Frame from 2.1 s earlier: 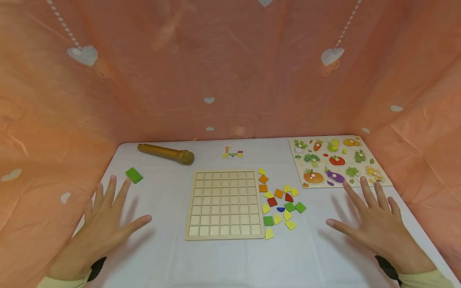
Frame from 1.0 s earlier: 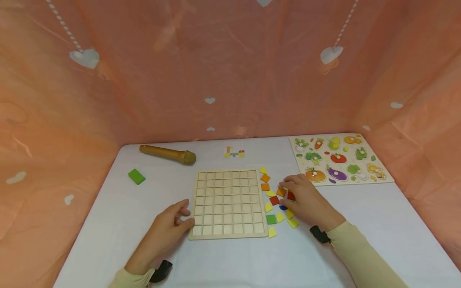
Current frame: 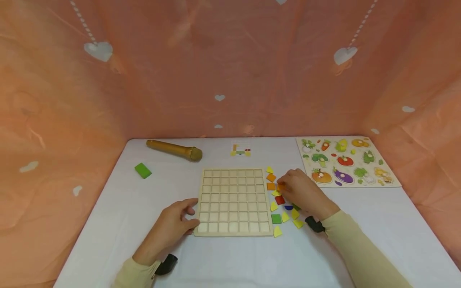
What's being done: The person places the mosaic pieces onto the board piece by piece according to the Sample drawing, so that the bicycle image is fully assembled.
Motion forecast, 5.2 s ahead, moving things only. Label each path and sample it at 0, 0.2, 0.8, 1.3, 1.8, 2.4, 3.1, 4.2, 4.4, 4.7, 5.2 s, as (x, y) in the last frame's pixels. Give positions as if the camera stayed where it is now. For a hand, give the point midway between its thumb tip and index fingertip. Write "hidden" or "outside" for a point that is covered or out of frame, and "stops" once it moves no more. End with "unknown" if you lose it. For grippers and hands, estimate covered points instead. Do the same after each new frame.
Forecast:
orange square tile: (279, 187) (260, 181) (215, 186) stops
right hand: (275, 189) (255, 183) (211, 186) (208, 187) (210, 188) (210, 188) (263, 181) (270, 178) stops

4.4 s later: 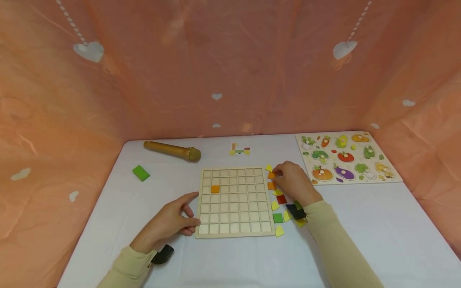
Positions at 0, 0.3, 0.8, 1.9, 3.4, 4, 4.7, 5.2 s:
orange square tile: (272, 175) (271, 175) (272, 176) (241, 184) (213, 198) stops
right hand: (270, 177) (270, 177) (270, 178) (238, 186) (212, 199) (228, 189) (266, 186) (266, 186)

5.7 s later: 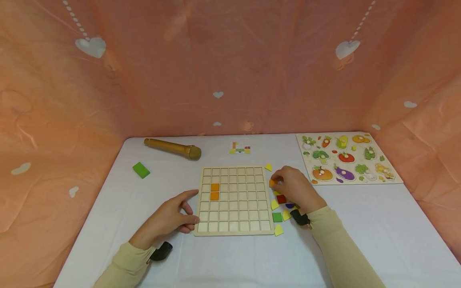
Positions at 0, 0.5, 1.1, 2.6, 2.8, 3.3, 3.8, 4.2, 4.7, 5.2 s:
orange square tile: (272, 183) (273, 182) (249, 188) (213, 205) stops
right hand: (268, 185) (269, 185) (245, 190) (209, 205) (210, 205) (238, 180) (265, 164) (265, 167) stops

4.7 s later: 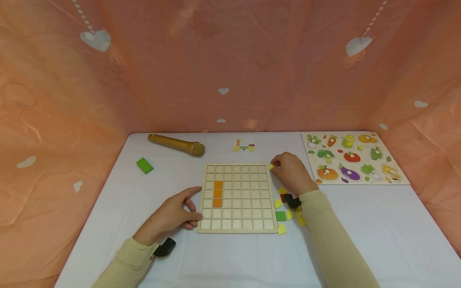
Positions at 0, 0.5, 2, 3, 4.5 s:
yellow quarter-circle tile: (272, 166) (273, 167) (226, 184) stops
right hand: (268, 167) (269, 167) (223, 184) (223, 184) (297, 184)

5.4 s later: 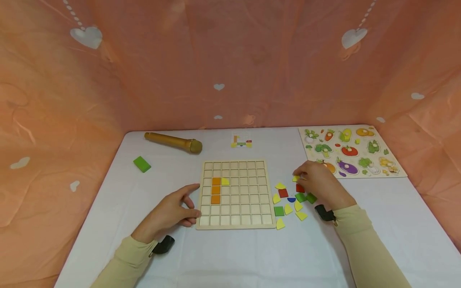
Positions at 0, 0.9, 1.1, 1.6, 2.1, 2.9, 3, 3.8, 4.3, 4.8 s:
yellow quarter-circle tile: (296, 178) (246, 187) (226, 195) (206, 209) stops
right hand: (292, 180) (244, 188) (225, 196) (207, 211) (205, 211) (205, 211) (206, 212) (208, 210) (244, 211) (287, 220)

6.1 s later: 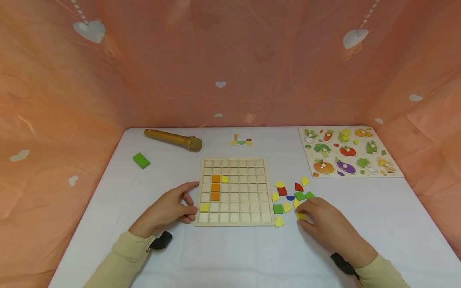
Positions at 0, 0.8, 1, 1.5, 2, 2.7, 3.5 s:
yellow square tile: (302, 216) (235, 201) (221, 204) (214, 206) stops
right hand: (295, 219) (230, 204) (216, 205) (211, 207) (211, 207) (211, 208) (256, 206)

